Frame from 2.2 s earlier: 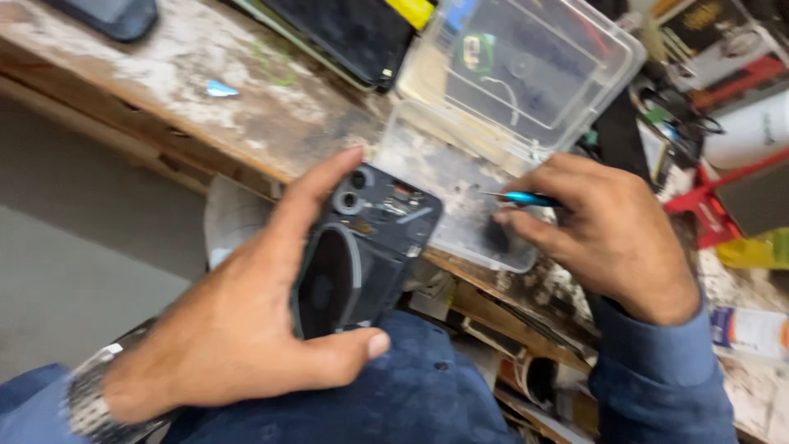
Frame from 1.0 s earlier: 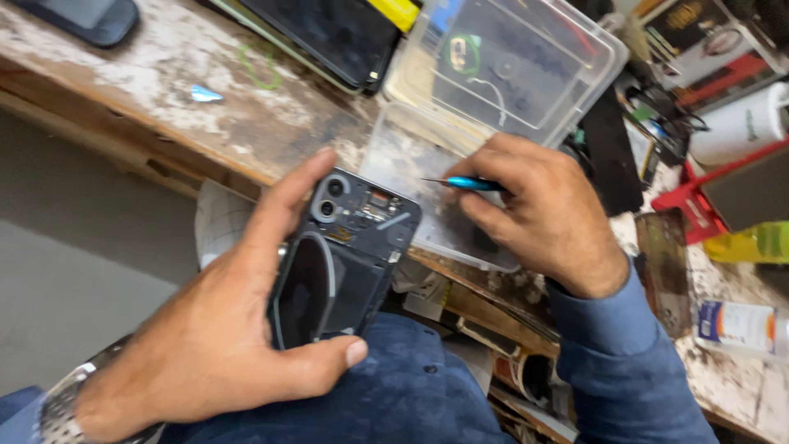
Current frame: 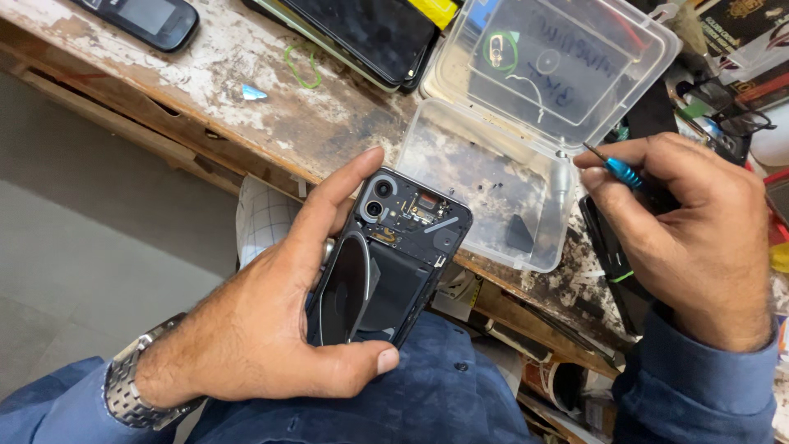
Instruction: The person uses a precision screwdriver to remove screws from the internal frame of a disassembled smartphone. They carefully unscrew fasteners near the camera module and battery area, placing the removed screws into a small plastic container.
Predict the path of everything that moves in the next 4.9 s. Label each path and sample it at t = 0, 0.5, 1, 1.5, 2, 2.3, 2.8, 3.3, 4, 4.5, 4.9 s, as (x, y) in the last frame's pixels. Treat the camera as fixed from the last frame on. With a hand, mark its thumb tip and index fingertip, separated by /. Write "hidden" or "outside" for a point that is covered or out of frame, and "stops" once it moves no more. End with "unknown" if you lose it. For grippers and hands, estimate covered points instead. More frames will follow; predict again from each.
opened dark smartphone: (385, 269) (385, 271) (385, 274) (384, 271) (385, 272) (416, 279) (419, 299) stops
blue precision screwdriver: (629, 176) (648, 187) (659, 202) (662, 196) (624, 191) (525, 193) (478, 204) (474, 206) (468, 202) stops
left hand: (383, 360)/(367, 147) (388, 364)/(367, 145) (393, 368)/(366, 148) (388, 360)/(364, 143) (388, 362)/(361, 143) (427, 381)/(388, 163) (436, 383)/(402, 173) (432, 383)/(402, 168) (431, 386)/(400, 170) (434, 391)/(401, 178) (429, 385)/(399, 178)
right hand: (601, 173)/(593, 152) (619, 184)/(616, 163) (619, 197)/(626, 177) (620, 188)/(624, 169) (588, 194)/(585, 175) (481, 205)/(476, 175) (430, 225)/(438, 212) (424, 238)/(443, 226) (429, 253)/(418, 215) (430, 256)/(411, 208) (426, 254)/(411, 200)

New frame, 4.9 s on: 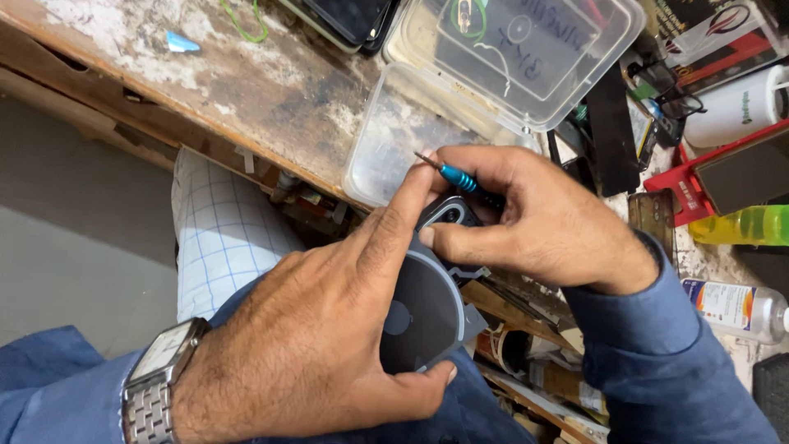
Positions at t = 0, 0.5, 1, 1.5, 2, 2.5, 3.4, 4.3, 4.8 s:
opened dark smartphone: (423, 291) (429, 295) (418, 277) (424, 278) (419, 272) (432, 264) (445, 274) (445, 288) (433, 288)
blue precision screwdriver: (469, 185) (473, 183) (503, 191) (498, 191) (502, 192) (521, 187) (539, 187) (667, 195) (677, 202)
left hand: (442, 377)/(407, 159) (451, 379)/(413, 165) (435, 373)/(396, 142) (443, 372)/(400, 146) (439, 362)/(400, 138) (433, 349)/(403, 146) (455, 345)/(426, 161) (464, 324)/(426, 164) (445, 314)/(413, 166)
right hand: (431, 242)/(410, 182) (434, 242)/(413, 206) (463, 244)/(437, 184) (449, 229)/(449, 208) (456, 224)/(442, 196) (483, 214)/(455, 180) (503, 209)/(477, 171) (677, 213)/(674, 210) (683, 236)/(683, 218)

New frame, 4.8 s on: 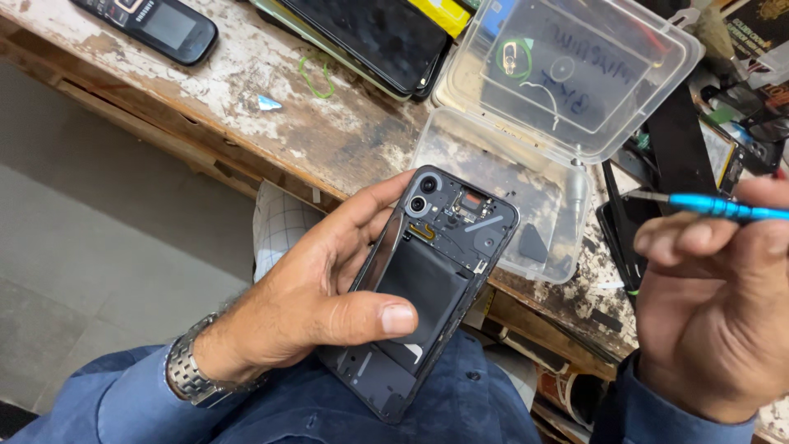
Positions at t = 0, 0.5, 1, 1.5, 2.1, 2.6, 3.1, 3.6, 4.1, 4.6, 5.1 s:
opened dark smartphone: (422, 291) (410, 292) (396, 281) (416, 263) (416, 267) (404, 262) (411, 260) (393, 266) (397, 259) (402, 267) (399, 268)
blue precision screwdriver: (727, 208) (732, 192) (601, 223) (588, 320) (542, 346) (603, 360) (635, 329) (564, 227) (536, 229) (513, 227) (517, 203)
left hand: (407, 307)/(418, 181) (398, 311)/(412, 181) (383, 303)/(386, 176) (433, 358)/(399, 164) (435, 361)/(403, 166) (406, 340)/(401, 160) (413, 341)/(403, 157) (394, 329)/(380, 155) (398, 324)/(380, 155) (412, 328)/(390, 154) (408, 331)/(385, 156)
right hand: (738, 248)/(737, 227) (653, 200)/(656, 198) (556, 198)/(556, 176) (516, 266)/(530, 233) (475, 299)/(505, 268) (538, 295)/(557, 282) (577, 270)/(590, 252) (533, 214)/(533, 194) (510, 227)/(515, 206) (509, 232)/(506, 197) (517, 206)/(512, 188)

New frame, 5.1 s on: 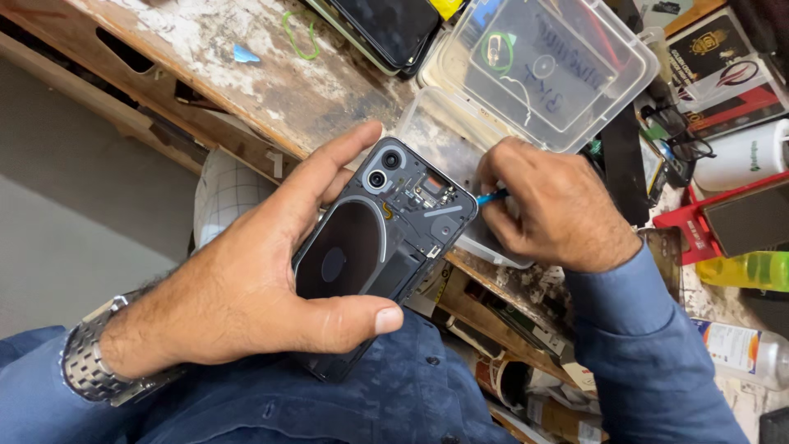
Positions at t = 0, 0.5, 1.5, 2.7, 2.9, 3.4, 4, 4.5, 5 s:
opened dark smartphone: (376, 253) (387, 251) (407, 249) (411, 250) (414, 246) (415, 254) (419, 256) (399, 270) (401, 271)
blue precision screwdriver: (492, 196) (552, 162) (543, 281) (508, 280) (488, 287) (529, 247) (543, 244) (715, 305) (617, 336)
left hand: (383, 324)/(369, 125) (399, 330)/(381, 119) (434, 354)/(407, 107) (435, 347)/(402, 113) (435, 342)/(402, 117) (441, 347)/(410, 120) (440, 348)/(412, 123) (433, 342)/(400, 125) (436, 340)/(401, 121)
right hand: (491, 199)/(489, 180) (539, 164)/(528, 148) (459, 263)/(479, 259) (464, 267)/(471, 251) (465, 274)/(476, 247) (462, 259)/(494, 238) (486, 258)/(512, 233) (744, 326)/(645, 291) (575, 314)/(732, 327)

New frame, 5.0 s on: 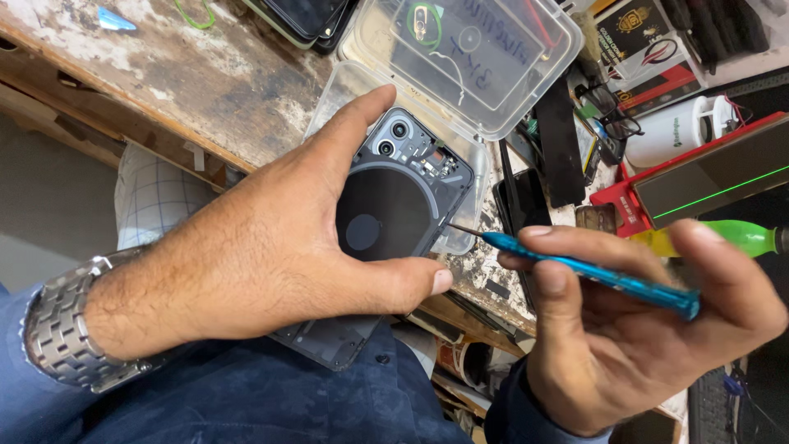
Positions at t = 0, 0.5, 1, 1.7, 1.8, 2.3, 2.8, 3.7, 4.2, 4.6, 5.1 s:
blue precision screwdriver: (586, 269) (562, 267) (557, 266) (490, 261) (488, 263) (498, 280) (480, 257) (462, 263) (459, 265) (457, 271) (458, 280)
left hand: (430, 287)/(379, 84) (433, 297)/(382, 87) (432, 299)/(387, 86) (429, 302)/(383, 81) (428, 304)/(386, 80) (428, 309)/(392, 83) (428, 310)/(393, 86) (419, 318)/(383, 102) (413, 325)/(382, 110) (410, 336)/(394, 102) (414, 338)/(399, 120)
right hand: (548, 256)/(677, 246) (523, 251)/(623, 242) (515, 249)/(613, 239) (477, 266)/(534, 264) (481, 277)/(525, 272) (499, 302)/(516, 262) (500, 299)/(508, 258) (492, 323)/(471, 281) (487, 322)/(480, 268) (504, 339)/(477, 271) (504, 372)/(484, 278)

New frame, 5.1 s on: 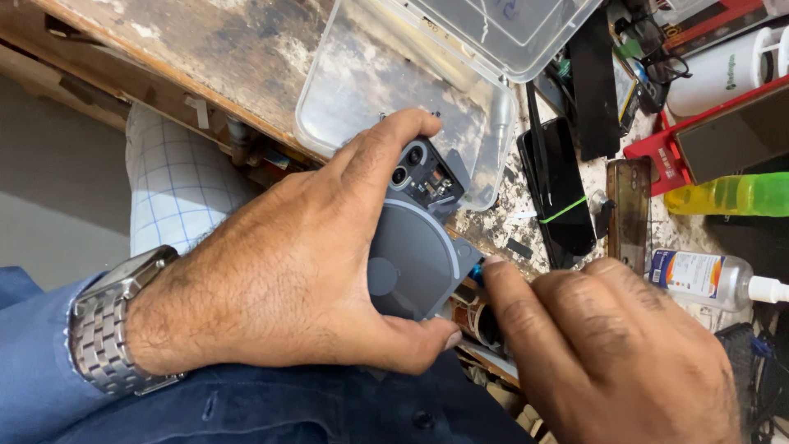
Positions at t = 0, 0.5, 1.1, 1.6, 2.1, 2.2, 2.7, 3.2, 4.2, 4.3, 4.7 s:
opened dark smartphone: (414, 244) (416, 246) (417, 248) (416, 247) (401, 232) (400, 228) (385, 232) (394, 225) (383, 216) (375, 219) (396, 229)
blue precision screwdriver: (477, 271) (479, 272) (480, 273) (478, 272) (536, 264) (607, 261) (696, 273) (601, 167) (627, 190) (662, 211) (672, 267)
silver precision screwdriver: (501, 111) (501, 111) (501, 111) (501, 111) (501, 111) (501, 111) (501, 111) (579, 140) (627, 127) (690, 137) (709, 215)
left hand: (436, 340)/(421, 112) (444, 342)/(414, 109) (442, 343)/(407, 110) (437, 337)/(409, 114) (433, 328)/(418, 94) (427, 323)/(408, 96) (400, 297)/(386, 93) (418, 274)/(407, 59) (416, 285)/(380, 60) (410, 284)/(375, 58) (430, 310)/(396, 76)
right hand: (520, 362)/(503, 271) (496, 335)/(493, 271) (487, 310)/(504, 262) (480, 311)/(496, 269) (562, 291)/(578, 262) (607, 268)/(622, 261) (675, 302)/(675, 247) (566, 150)/(578, 137) (619, 131)/(660, 70) (673, 150)/(734, 60) (666, 243)/(679, 157)

